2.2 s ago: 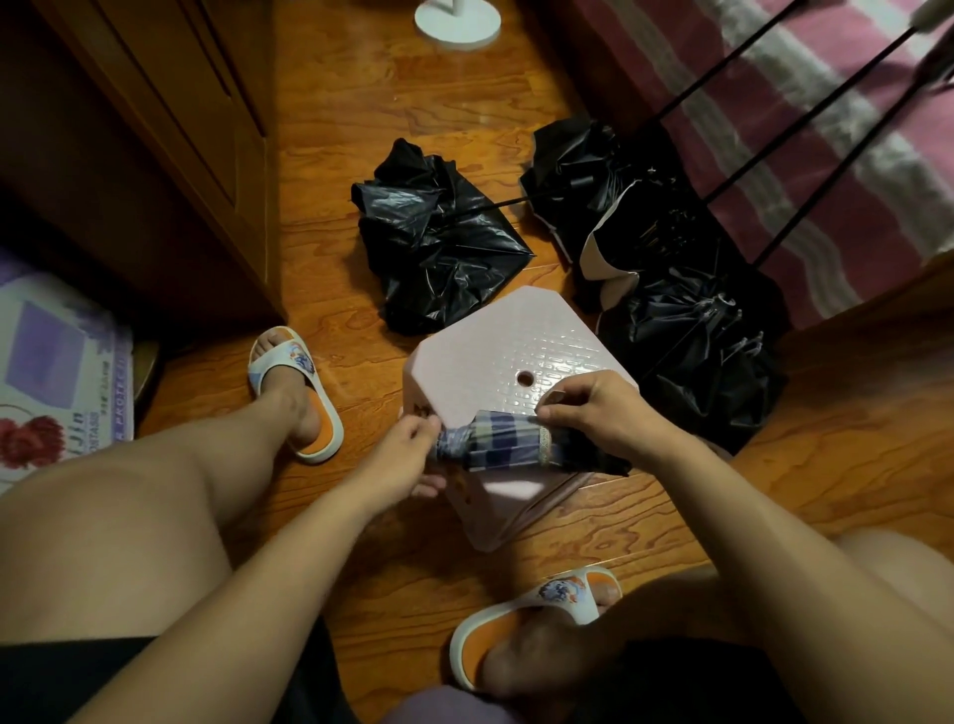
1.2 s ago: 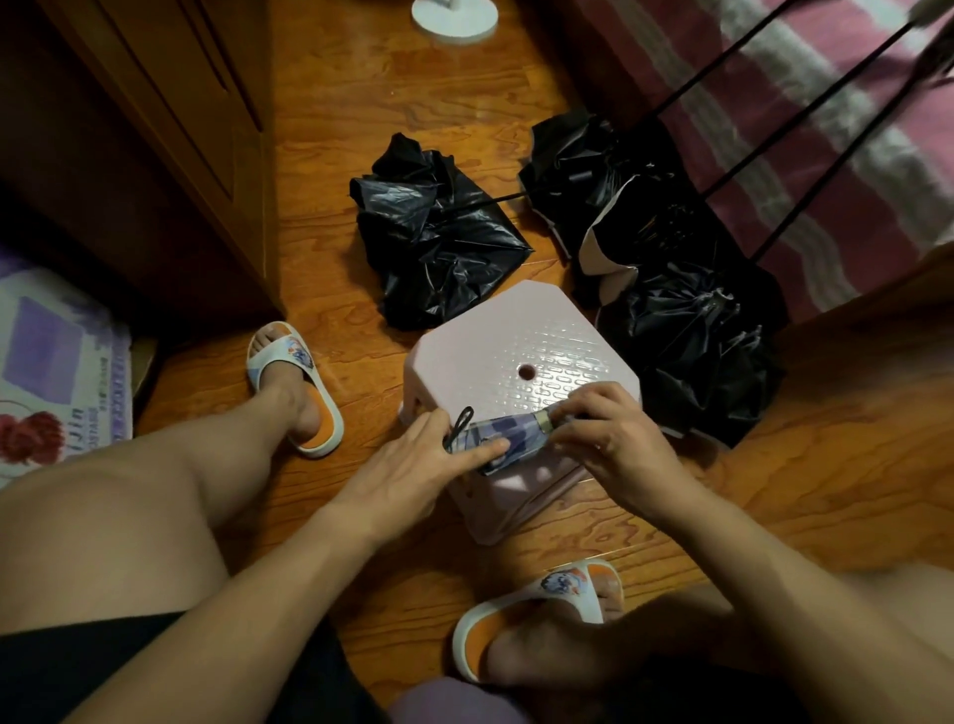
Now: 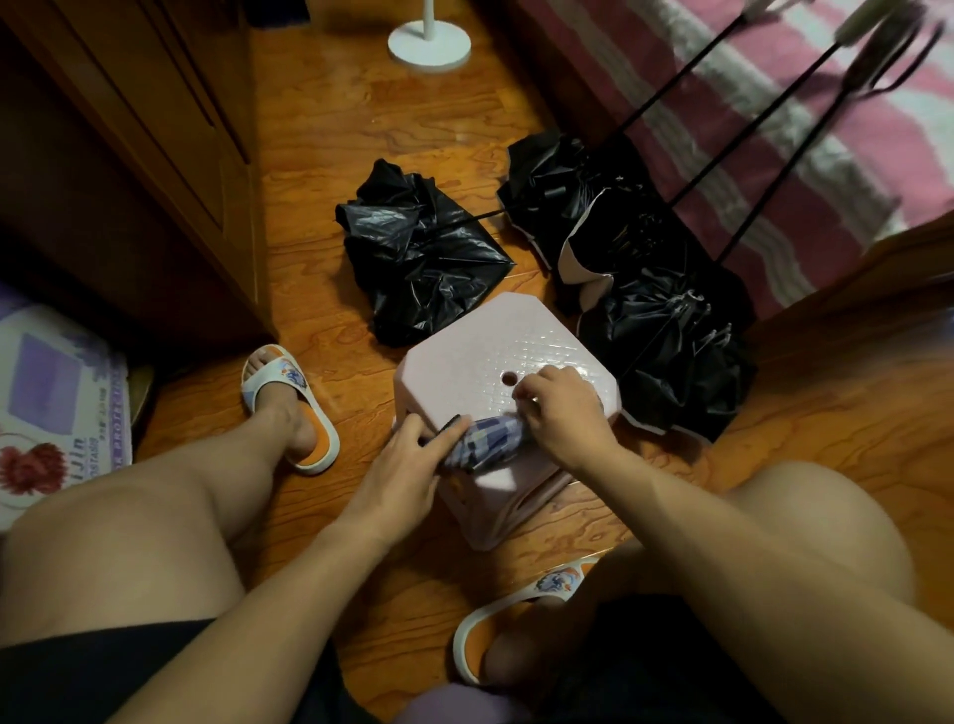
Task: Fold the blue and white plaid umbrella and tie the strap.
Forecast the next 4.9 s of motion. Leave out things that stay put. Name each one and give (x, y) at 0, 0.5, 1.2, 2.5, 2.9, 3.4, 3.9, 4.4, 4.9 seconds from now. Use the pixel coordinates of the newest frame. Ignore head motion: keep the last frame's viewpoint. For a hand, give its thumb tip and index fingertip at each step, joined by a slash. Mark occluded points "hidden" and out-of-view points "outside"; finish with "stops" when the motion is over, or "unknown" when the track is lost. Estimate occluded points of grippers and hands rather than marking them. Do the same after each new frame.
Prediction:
blue and white plaid umbrella: (510, 433) (508, 437) (542, 408) (502, 391) (299, 376) outside outside outside outside
left hand: (434, 473)/(462, 411) (442, 457)/(427, 394) (518, 462)/(497, 437) (455, 504)/(438, 460) (256, 432)/(295, 448) outside outside outside outside
right hand: (514, 393)/(512, 390) (550, 441)/(524, 390) (581, 395)/(556, 399) (512, 354)/(503, 350) (307, 300)/(299, 308) outside outside (122, 341)/(108, 294) (97, 434)/outside

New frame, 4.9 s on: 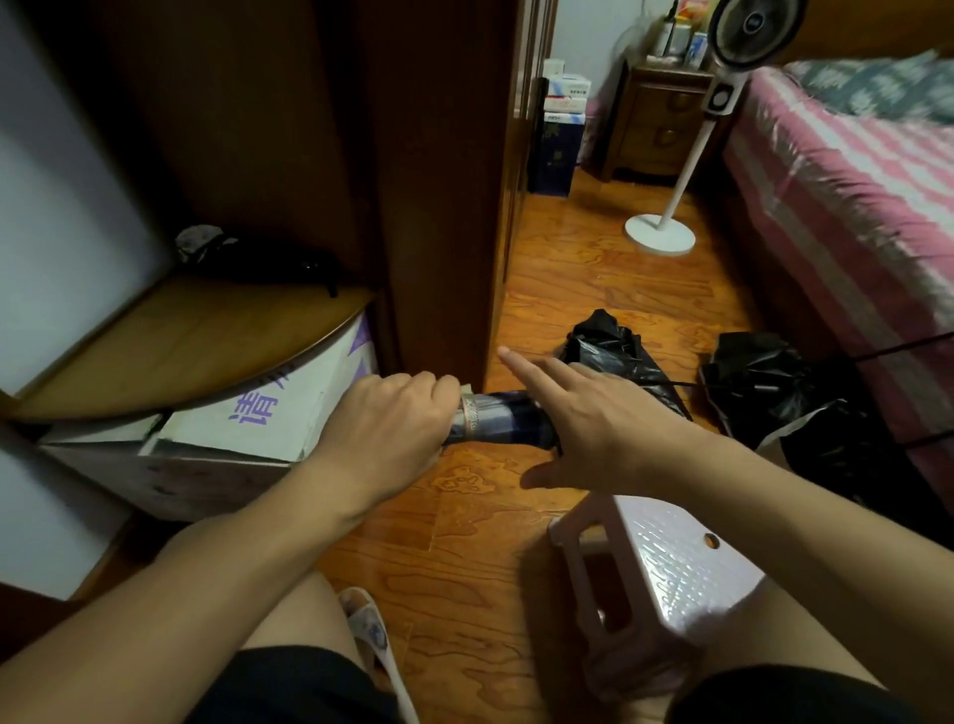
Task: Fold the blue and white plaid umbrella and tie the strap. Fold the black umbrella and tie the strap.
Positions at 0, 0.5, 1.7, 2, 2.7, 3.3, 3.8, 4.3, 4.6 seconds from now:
blue and white plaid umbrella: (480, 418) (452, 441) (213, 285) (218, 275) hidden hidden hidden hidden hidden
all-black folding umbrella: (619, 355) (619, 355) (619, 355) (619, 355) (619, 355) (619, 355) (644, 354) (758, 251) outside
left hand: (446, 442)/(443, 407) (398, 475)/(448, 391) (201, 387)/(201, 362) (211, 378)/(202, 363) (578, 428)/(582, 414) (668, 379)/(671, 372) (627, 368)/(634, 366) (653, 259)/(666, 252) (748, 301)/(773, 308)
right hand: (525, 474)/(505, 352) (524, 420)/(459, 404) (269, 287)/(264, 258) (280, 285)/(255, 256) (755, 452)/(746, 437) (750, 407)/(741, 406) (700, 381)/(694, 370) (895, 156)/(885, 140) outside

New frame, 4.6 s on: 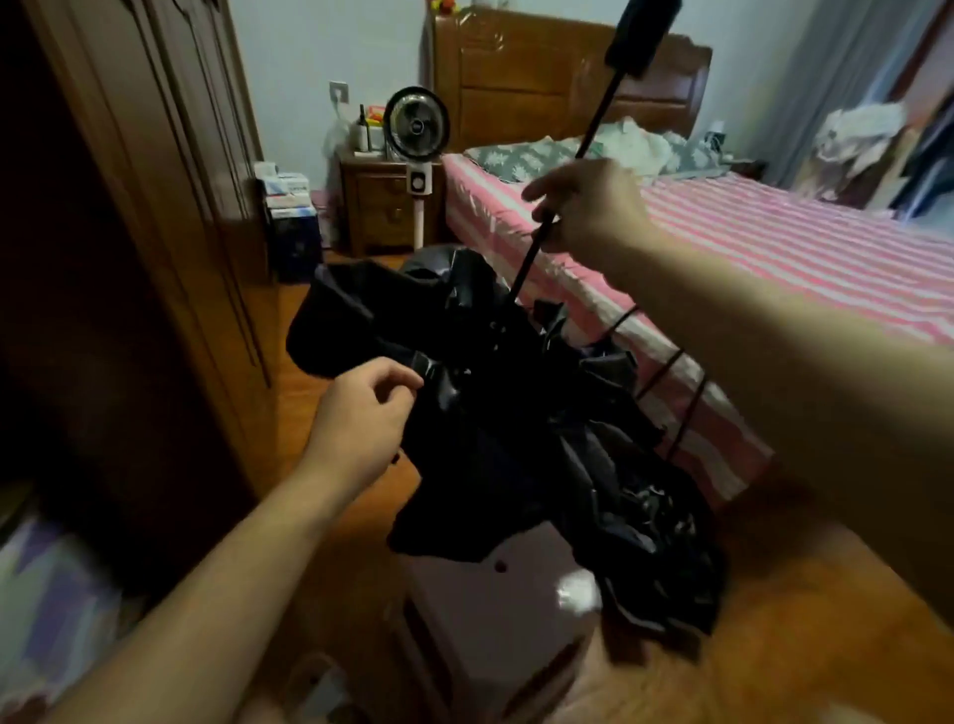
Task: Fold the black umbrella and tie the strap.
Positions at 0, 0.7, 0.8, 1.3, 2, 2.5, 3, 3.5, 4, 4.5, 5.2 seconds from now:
all-black folding umbrella: (462, 396) (528, 561) (528, 556) (518, 542) (506, 555) (504, 552) (512, 556) (517, 567) (500, 576) (491, 573) (494, 586)
left hand: (403, 384)/(423, 384) (512, 457)/(514, 431) (517, 444)/(530, 440) (531, 459)/(530, 427) (520, 516)/(546, 466) (487, 497)/(483, 497) (523, 492)/(533, 482) (542, 512)/(538, 488) (507, 510)/(513, 497) (516, 519)/(518, 508) (515, 532)/(524, 520)
right hand: (565, 213)/(529, 210) (524, 383)/(500, 383) (546, 395)/(526, 391) (593, 537)/(587, 532) (531, 503)/(522, 478) (546, 484)/(540, 481) (526, 504)/(519, 491) (551, 544)/(531, 497) (568, 576)/(552, 544) (509, 525)/(511, 524) (515, 536)/(507, 517)

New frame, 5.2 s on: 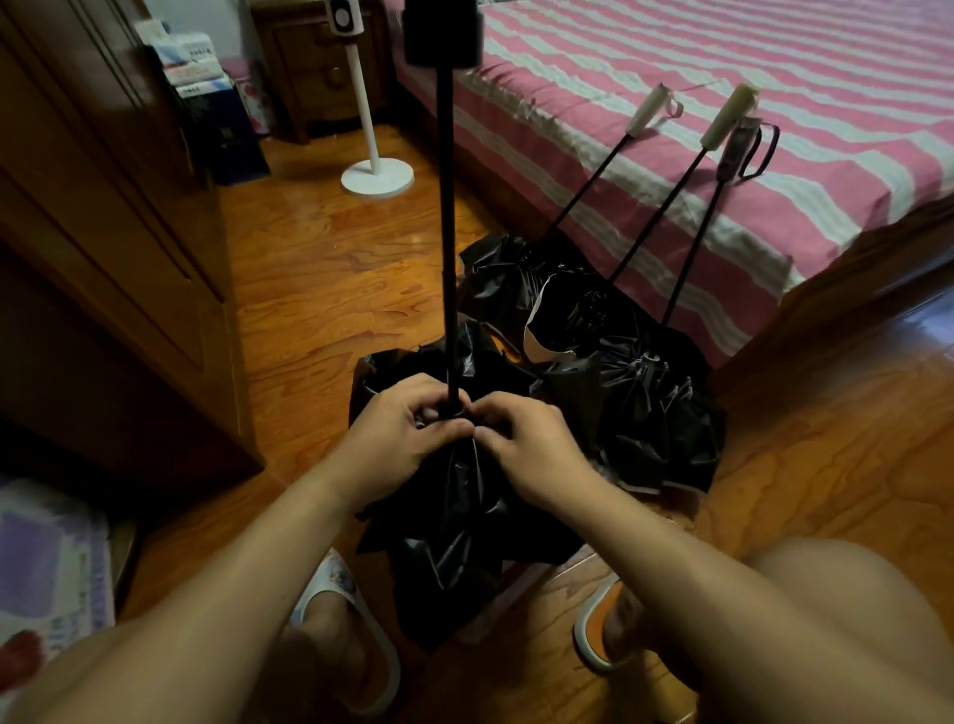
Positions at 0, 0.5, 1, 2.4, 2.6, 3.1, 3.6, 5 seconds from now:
all-black folding umbrella: (459, 481) (451, 482) (463, 461) (460, 476) (453, 482) (448, 478) (443, 484) (430, 497)
left hand: (466, 424)/(476, 409) (457, 411)/(442, 378) (448, 403)/(458, 380) (451, 420)/(461, 400) (451, 421)/(458, 376) (446, 411)/(457, 381) (446, 416)/(462, 391) (420, 421)/(434, 407)
right hand: (471, 427)/(461, 407) (459, 420)/(455, 421) (561, 399)/(562, 358) (543, 389)/(540, 359) (479, 420)/(465, 405) (455, 423)/(458, 430) (449, 427)/(447, 430) (472, 387)/(453, 356)

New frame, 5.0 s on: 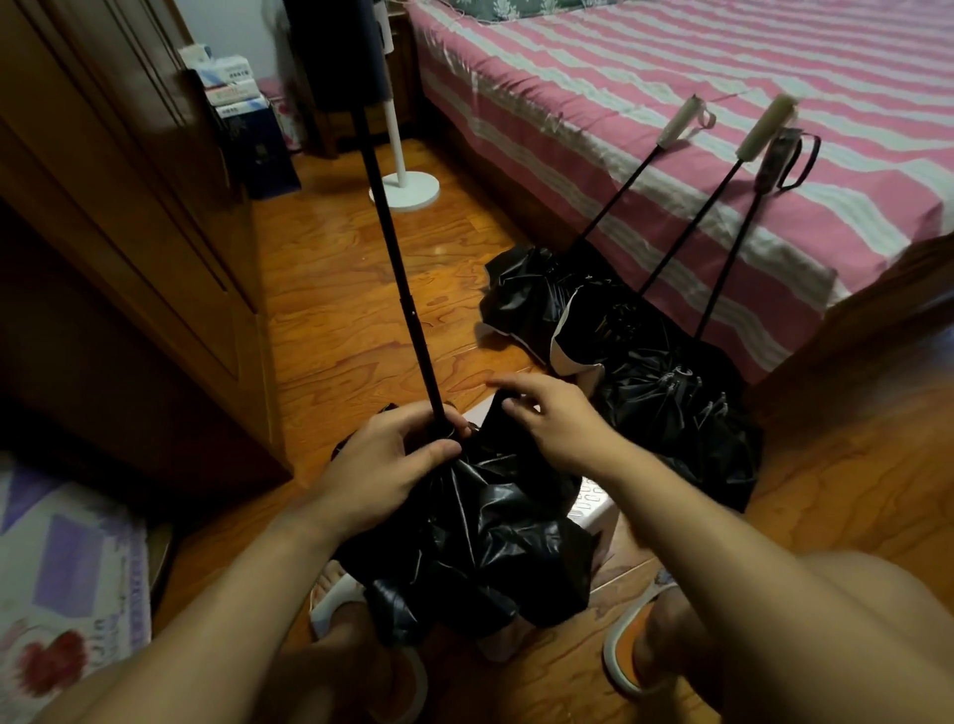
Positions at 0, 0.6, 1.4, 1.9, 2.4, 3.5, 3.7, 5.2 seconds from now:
all-black folding umbrella: (465, 515) (470, 508) (494, 503) (497, 530) (491, 527) (485, 531) (476, 535) (458, 433)
left hand: (456, 438)/(471, 424) (472, 431)/(477, 413) (513, 428)/(502, 376) (526, 441)/(482, 350) (511, 442)/(460, 344) (495, 445)/(463, 355) (459, 451)/(462, 397) (359, 376)/(404, 409)
right hand: (506, 403)/(487, 372) (474, 430)/(470, 426) outside (459, 280)/(461, 267) (453, 342)/(453, 369) (431, 363)/(433, 403) (496, 330)/(459, 369) (562, 390)/(564, 409)

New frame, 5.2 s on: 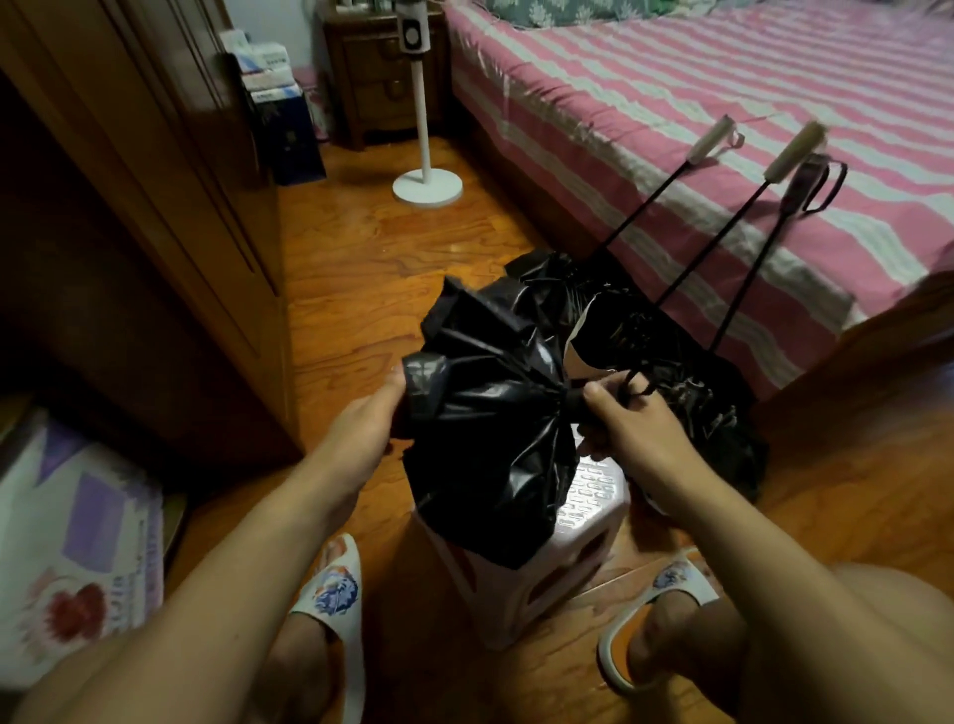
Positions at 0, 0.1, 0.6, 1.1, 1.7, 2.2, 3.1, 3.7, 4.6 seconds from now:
all-black folding umbrella: (489, 418) (488, 429) (502, 465) (521, 484) (524, 486) (503, 484) (531, 475) (529, 473) (544, 482)
left hand: (405, 356)/(440, 392) (398, 349)/(437, 391) (441, 395)/(451, 401) (531, 401)/(506, 400) (530, 396)/(553, 389) (501, 405)/(525, 400) (534, 399)/(532, 345) (512, 406)/(527, 375) (530, 424)/(541, 405)
right hand: (588, 386)/(589, 404) (576, 394)/(577, 414) (603, 446)/(619, 453) (586, 470)/(577, 450) (564, 484)/(564, 448) (545, 495)/(530, 447) (590, 418)/(574, 390) (607, 446)/(596, 429) (606, 452)/(600, 419)

